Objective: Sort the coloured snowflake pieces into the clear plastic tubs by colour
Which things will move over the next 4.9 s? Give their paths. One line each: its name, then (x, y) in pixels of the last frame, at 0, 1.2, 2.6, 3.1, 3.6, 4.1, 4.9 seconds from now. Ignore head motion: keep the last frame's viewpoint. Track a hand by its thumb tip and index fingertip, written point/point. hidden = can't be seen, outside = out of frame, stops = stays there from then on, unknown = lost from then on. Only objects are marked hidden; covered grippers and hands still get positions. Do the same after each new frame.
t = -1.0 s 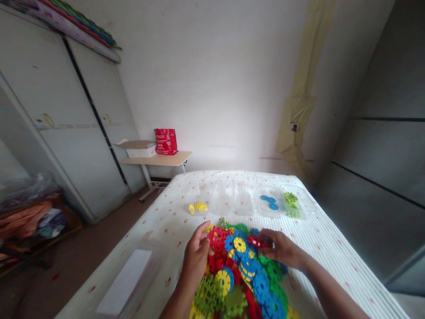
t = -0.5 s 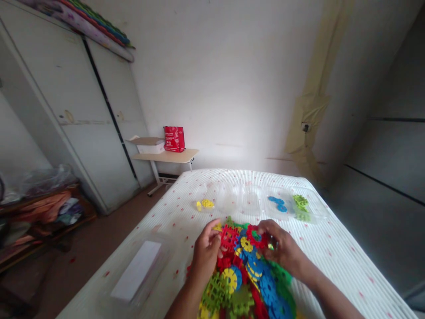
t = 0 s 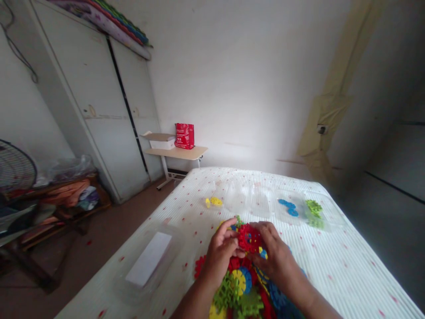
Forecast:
red square snowflake piece: (245, 237) (247, 243) (245, 239) (245, 241) (244, 240) (239, 234) (234, 228)
red square snowflake piece: (251, 237) (253, 243) (250, 239) (250, 242) (249, 242) (243, 235) (237, 228)
left hand: (238, 239)/(236, 221) (241, 244)/(238, 236) (239, 239)/(237, 235) (244, 246)/(238, 228) (244, 244)/(236, 225) (235, 235)/(227, 220) (221, 225)/(216, 216)
right hand: (257, 251)/(249, 229) (254, 254)/(251, 234) (256, 252)/(252, 232) (256, 252)/(250, 233) (255, 253)/(249, 234) (248, 245)/(241, 226) (239, 231)/(234, 217)

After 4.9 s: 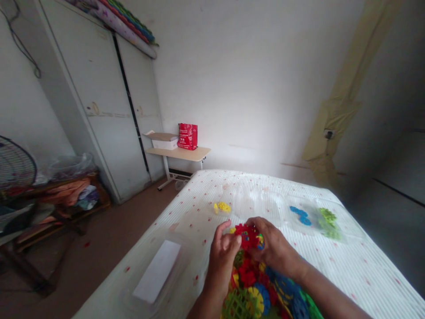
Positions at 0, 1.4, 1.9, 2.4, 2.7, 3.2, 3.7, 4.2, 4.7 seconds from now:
red square snowflake piece: (246, 237) (246, 209) stops
red square snowflake piece: (250, 237) (246, 207) stops
left hand: (237, 236)/(230, 224) (235, 242)/(236, 229) (238, 244)/(236, 236) (237, 232)/(233, 232) (234, 240)/(235, 229) (233, 238)/(233, 229) (231, 245)/(234, 232) (239, 239)/(241, 226) (241, 247)/(247, 236)
right hand: (255, 242)/(249, 226) (271, 223)/(268, 223) (323, 262)/(318, 260) stops

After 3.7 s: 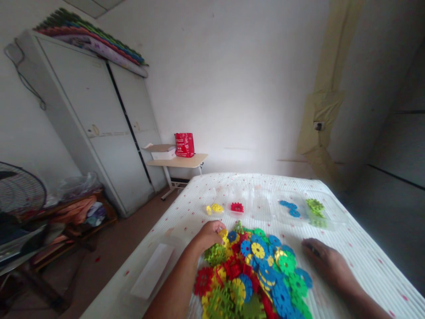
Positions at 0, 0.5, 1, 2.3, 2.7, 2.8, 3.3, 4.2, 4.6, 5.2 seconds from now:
yellow round snowflake pieces: (223, 234) (231, 231) (234, 234) (232, 234) (232, 235) (232, 235) (233, 236) (232, 235) (229, 233) (216, 204)
left hand: (221, 243)/(225, 230) (228, 237)/(231, 224) (231, 244)/(237, 233) (231, 244)/(236, 230) (230, 244)/(235, 232) (230, 245)/(235, 233) (231, 244)/(235, 237) (230, 245)/(235, 235) (229, 243)/(232, 234) (216, 209)/(215, 201)

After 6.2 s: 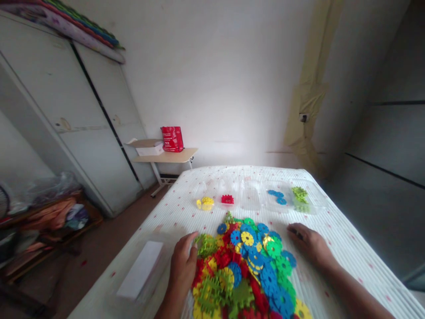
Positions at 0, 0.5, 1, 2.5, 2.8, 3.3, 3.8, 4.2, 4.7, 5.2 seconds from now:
lime green square snowflake pieces: (207, 245) (205, 245) (207, 244) (241, 235) (244, 240) (243, 240) (245, 233) (245, 238) (248, 240) (248, 241)
left hand: (193, 245)/(197, 235) (202, 252)/(201, 236) (203, 251)/(208, 243) (239, 238)/(237, 231) (239, 241)/(238, 233) (241, 242)/(240, 237) (234, 231)/(236, 227) (235, 235)/(236, 229) (241, 241)/(242, 232) (239, 243)/(240, 231)
right hand: (289, 233)/(287, 233) (289, 233)/(288, 233) (289, 233)/(288, 233) (280, 236)/(276, 231) (253, 264)/(250, 232) (253, 261)/(247, 233) (259, 248)/(256, 226) (252, 251)/(250, 229) stops

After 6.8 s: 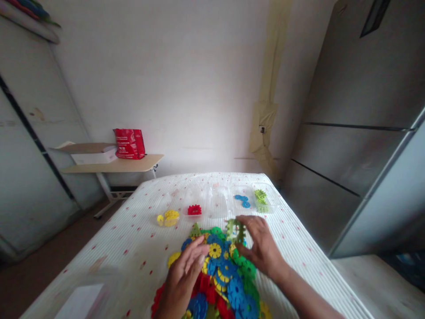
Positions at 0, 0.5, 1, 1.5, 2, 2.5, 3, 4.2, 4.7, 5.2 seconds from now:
lime green square snowflake pieces: (236, 231) (266, 195) (261, 196) stops
left hand: (203, 254)/(202, 239) (196, 248)/(198, 243) (192, 248)/(194, 244) (170, 249)/(174, 246) outside/(166, 298) outside/(198, 283) (215, 318)/(212, 266) (201, 291)/(198, 263) (198, 290)/(197, 264) (179, 282)/(179, 261)
right hand: (242, 240)/(239, 219) (269, 201)/(266, 191) (264, 204)/(261, 195) (266, 204)/(265, 205) (263, 246)/(262, 246) (261, 244)/(261, 245) stops

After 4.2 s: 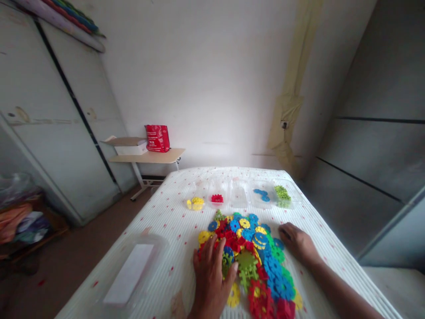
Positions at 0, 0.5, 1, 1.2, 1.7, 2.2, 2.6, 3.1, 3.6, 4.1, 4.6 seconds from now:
left hand: (227, 263)/(224, 240) (225, 261)/(223, 241) (210, 252)/(208, 237) (204, 247)/(202, 236) (199, 245)/(200, 236) stops
right hand: (281, 232)/(279, 236) (281, 231)/(280, 236) (283, 232)/(281, 237) (283, 232)/(282, 237) (283, 232)/(281, 237) (282, 232)/(281, 237) (283, 233)/(281, 237) (282, 232)/(281, 238) (282, 232)/(280, 236) (276, 240)/(272, 235) (271, 244)/(269, 239)

